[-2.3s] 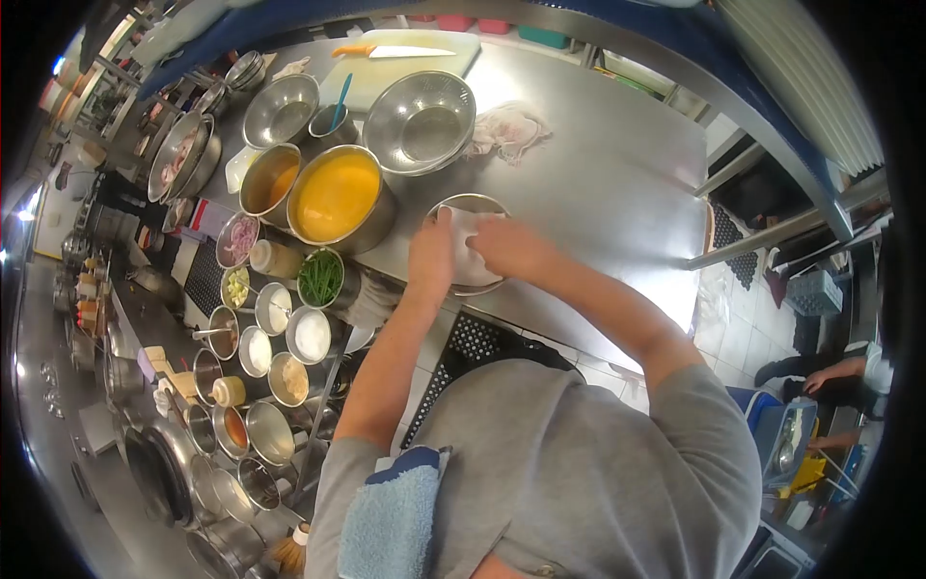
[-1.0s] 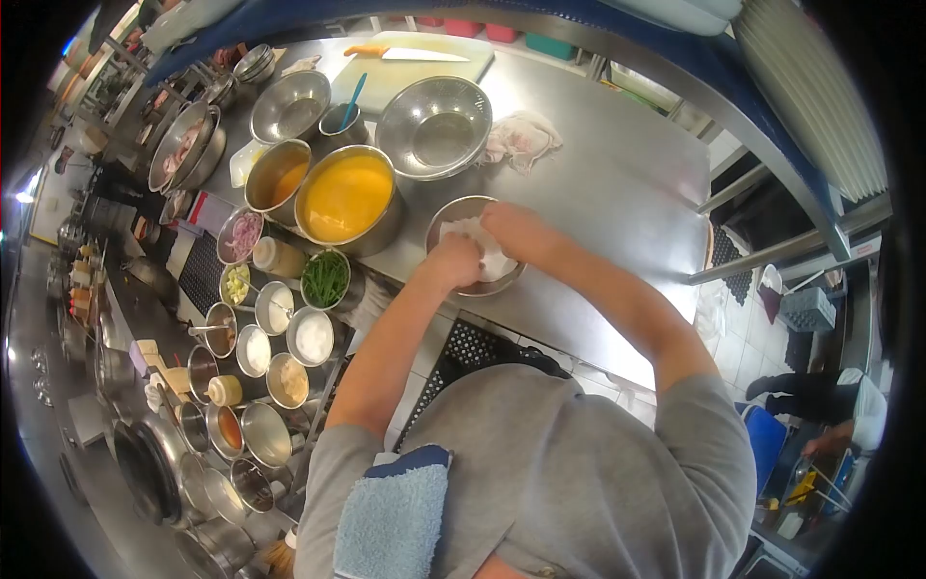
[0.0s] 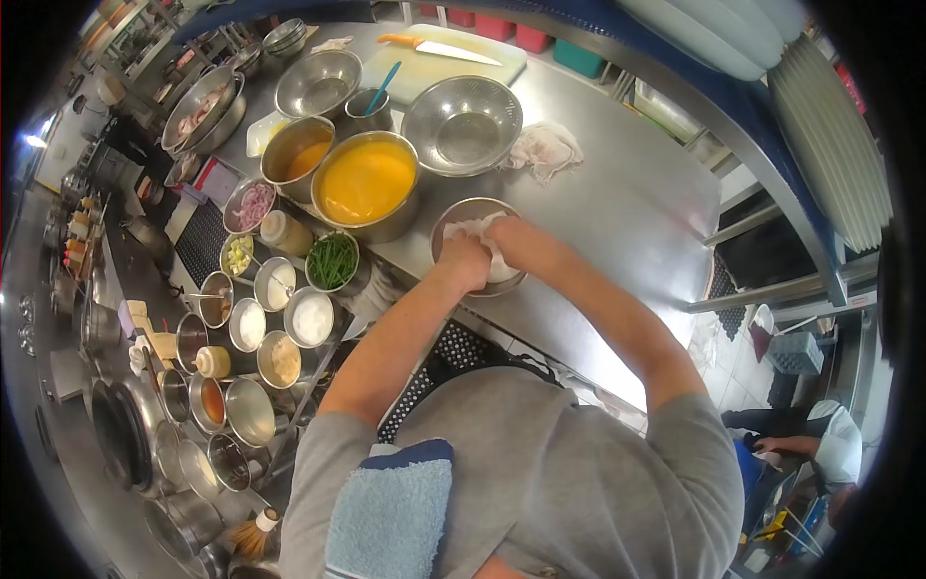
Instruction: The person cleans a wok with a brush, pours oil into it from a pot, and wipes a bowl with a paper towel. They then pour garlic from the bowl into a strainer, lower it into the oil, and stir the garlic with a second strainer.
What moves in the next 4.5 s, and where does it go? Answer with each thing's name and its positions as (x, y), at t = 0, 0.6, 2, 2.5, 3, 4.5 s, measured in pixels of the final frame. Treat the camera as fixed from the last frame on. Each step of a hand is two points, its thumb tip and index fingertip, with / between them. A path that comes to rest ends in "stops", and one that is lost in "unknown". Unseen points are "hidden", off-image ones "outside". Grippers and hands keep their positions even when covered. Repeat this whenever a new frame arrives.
white paper towel: (488, 243) (480, 241) (475, 259) (475, 259) (475, 259) hidden
left hand: (475, 269)/(478, 258) (504, 283)/(496, 274) outside unknown
right hand: (506, 244)/(493, 237) (511, 226)/(506, 215) (353, 521)/(345, 517) unknown

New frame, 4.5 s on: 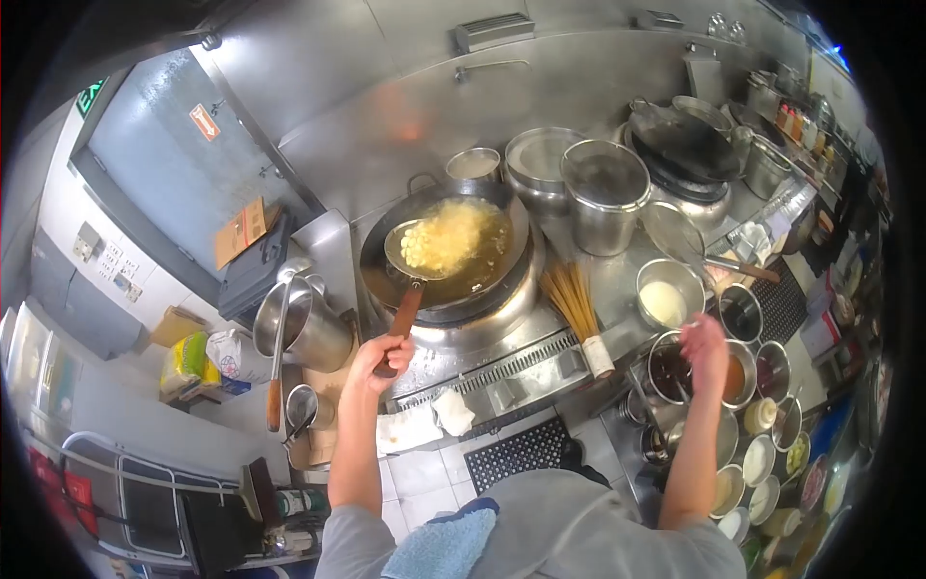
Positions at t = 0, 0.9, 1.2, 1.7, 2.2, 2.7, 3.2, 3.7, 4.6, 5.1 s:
flat strainer with wooden handle: (417, 269) (374, 231) (335, 216) (352, 233) (314, 295) (375, 367) (371, 382) stops
mesh strainer with wire handle: (613, 182) (537, 167) (526, 194) (536, 202) (490, 180) (469, 219) (447, 240) (444, 221) (467, 222) (445, 235)
left hand: (400, 339)/(404, 336) (377, 340)/(374, 334) (341, 293)/(339, 290) (344, 282)/(345, 285) (389, 427)/(380, 417) (423, 482)/(426, 466) (398, 487)/(406, 476) (391, 491)/(414, 488) (449, 518)/(449, 515) (477, 541)/(472, 543)
right hand: (706, 322)/(691, 320) (595, 264)/(590, 243) (574, 299)/(570, 275) (577, 323)/(578, 298) (559, 239)/(555, 214) (538, 248)/(532, 249) (527, 275)/(523, 275) (532, 265)/(520, 248) (529, 255)/(519, 252) (530, 268)/(516, 258)

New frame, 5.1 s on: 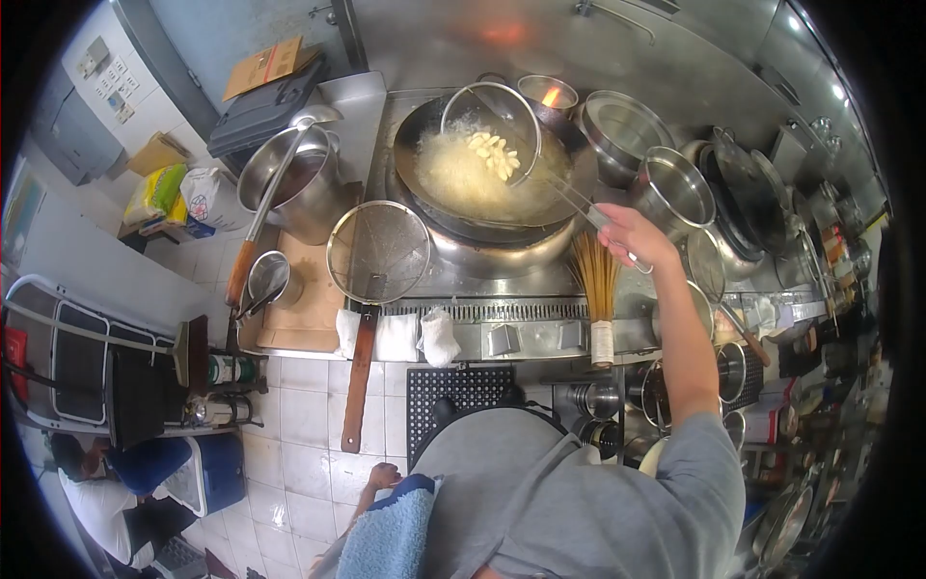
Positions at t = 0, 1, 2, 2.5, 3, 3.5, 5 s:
mesh strainer with wire handle: (509, 148) (580, 124) (489, 133) (499, 181) (512, 175) (498, 176) (488, 144)
left hand: (403, 474)/(398, 473) (380, 439)/(380, 437) (396, 454)/(395, 450) (399, 456)/(399, 454) (397, 451)/(399, 449) (398, 462)/(399, 459) (274, 421)/(276, 415)
right hand: (604, 233)/(590, 213) (637, 210)/(632, 188) (557, 212)/(547, 204) (601, 258)/(587, 250) (620, 258)/(604, 246) (597, 249)/(582, 241) (535, 186)/(530, 182)

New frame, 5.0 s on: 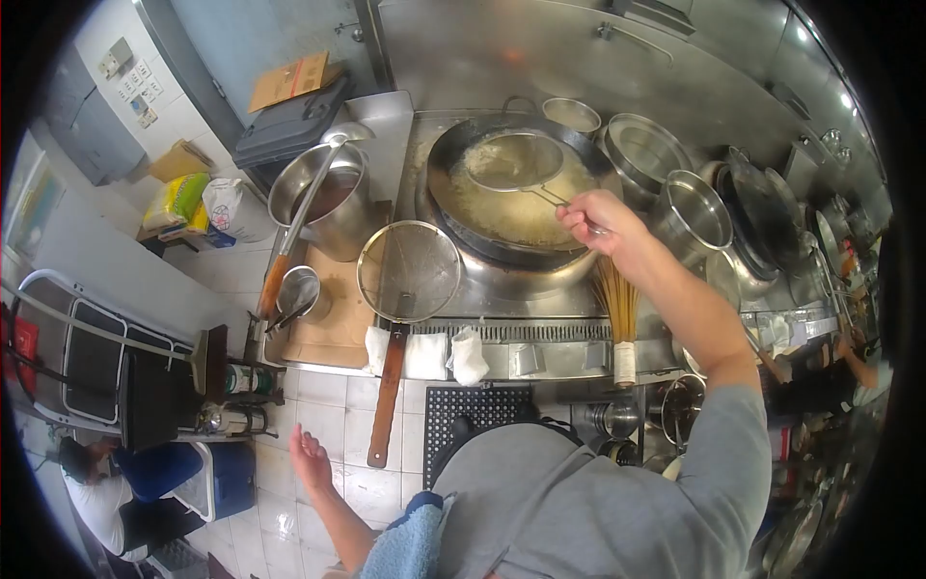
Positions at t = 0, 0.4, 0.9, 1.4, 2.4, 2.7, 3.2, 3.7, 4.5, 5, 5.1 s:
mesh strainer with wire handle: (525, 171) (535, 166) (575, 139) (563, 77) (438, 97) (436, 95) (418, 71) (501, 142) (602, 170) (555, 179) (548, 181)
left hand: (299, 434)/(301, 428) (419, 362)/(420, 348) (562, 261)/(578, 269) (487, 206)/(496, 207) (406, 144)/(404, 147) (406, 154)/(405, 156) (399, 172)/(401, 175) (537, 314)/(533, 306) (441, 435)/(438, 432) (436, 487)/(430, 484) (437, 490)/(429, 486)
right hand: (569, 213)/(564, 208) (568, 216)/(564, 209) (559, 243)/(546, 234) (555, 305)/(540, 281) (623, 402)/(625, 383) (623, 389)/(622, 368) (611, 368)/(601, 344) (517, 289)/(504, 283) (655, 244)/(654, 250) (622, 245)/(620, 246) (618, 246)/(617, 248)

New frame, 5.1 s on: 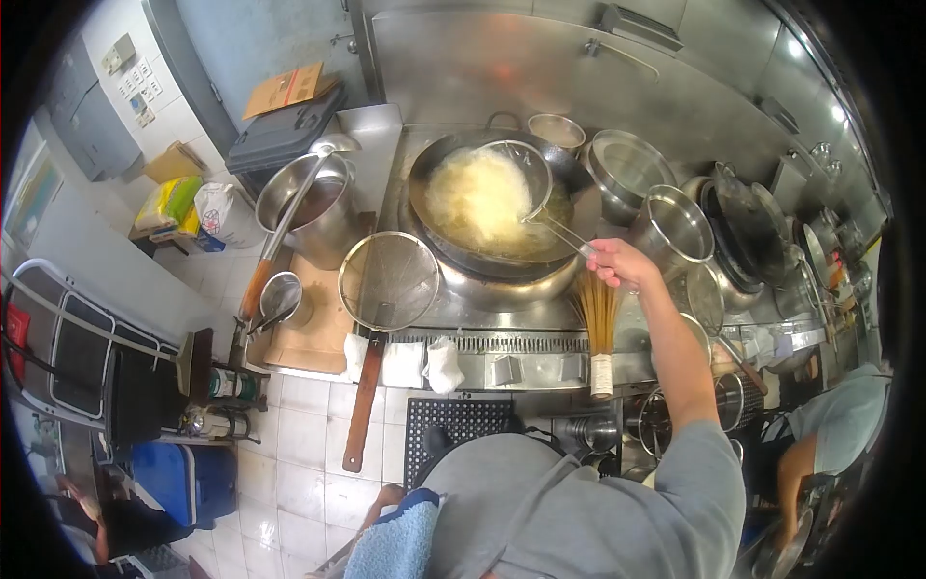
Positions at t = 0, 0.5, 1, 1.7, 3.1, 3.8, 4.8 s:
mesh strainer with wire handle: (524, 194) (517, 198) (527, 182) (549, 173) (505, 193) (520, 194) (547, 184)
left hand: (415, 499)/(407, 495) (400, 476)/(399, 474) (399, 471)/(402, 471) (401, 471)/(403, 469) (404, 480)/(406, 479) (403, 469)/(407, 468) (395, 477)/(401, 472)
right hand: (592, 258)/(591, 260) (609, 272)/(608, 276) (641, 279)/(626, 262) (645, 268)/(634, 253) (606, 272)/(593, 263) (635, 293)/(619, 274) (606, 251)/(601, 250)

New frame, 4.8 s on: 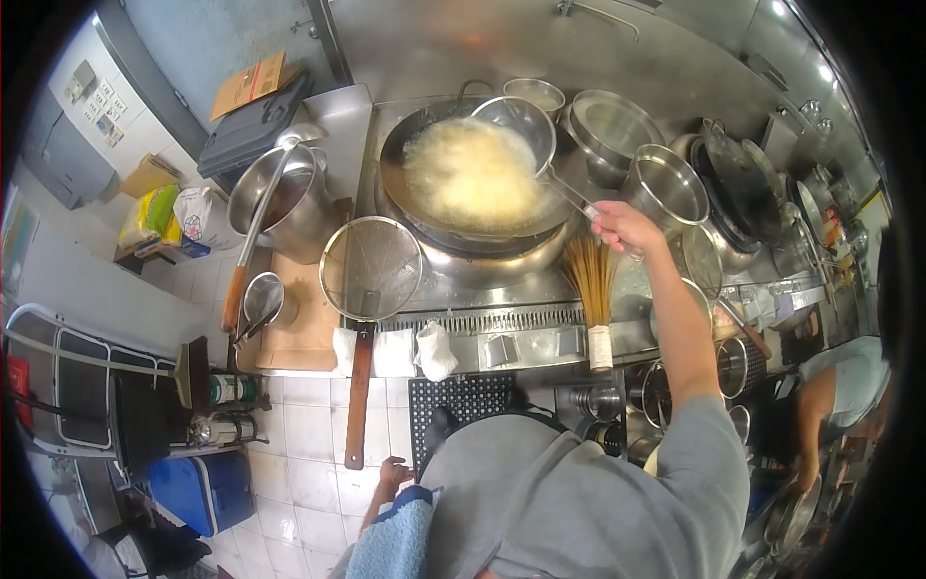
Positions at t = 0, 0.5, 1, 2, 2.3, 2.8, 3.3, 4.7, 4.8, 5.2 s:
mesh strainer with wire handle: (527, 152) (494, 162) (502, 168) (585, 118) (548, 146) (507, 160) (499, 163) (538, 136) (569, 121) (542, 144)
right hand: (596, 220)/(591, 219) (583, 237)/(570, 228) (624, 265)/(606, 246) (647, 208)/(641, 197) (619, 218)/(619, 223) (586, 235)/(575, 231) (617, 258)/(599, 240) (640, 241)/(629, 219) (651, 224)/(642, 205) (604, 217)/(596, 211)

